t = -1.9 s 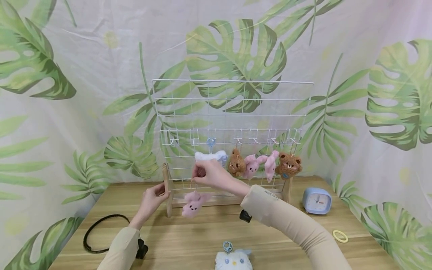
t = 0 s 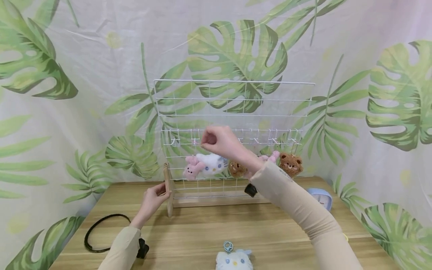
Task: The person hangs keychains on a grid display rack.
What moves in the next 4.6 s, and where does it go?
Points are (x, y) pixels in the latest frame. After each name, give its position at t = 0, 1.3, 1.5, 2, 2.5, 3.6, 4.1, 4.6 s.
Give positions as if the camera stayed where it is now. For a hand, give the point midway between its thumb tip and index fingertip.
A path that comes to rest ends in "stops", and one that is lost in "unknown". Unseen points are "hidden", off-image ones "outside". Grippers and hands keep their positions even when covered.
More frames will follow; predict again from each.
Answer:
white cat plush keychain: (234, 261) (234, 261) (235, 262) (235, 261) (235, 261) (234, 262) (224, 231) (200, 196)
right hand: (195, 146) (223, 242) (225, 243) (225, 241) (225, 242) (222, 232) (215, 208) (196, 171)

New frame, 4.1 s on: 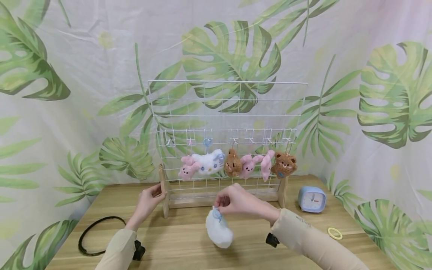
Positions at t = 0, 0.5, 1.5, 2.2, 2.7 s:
white cat plush keychain: (219, 230) (195, 195) (171, 168) stops
right hand: (211, 208) (192, 171) (163, 141) (162, 143) (168, 141)

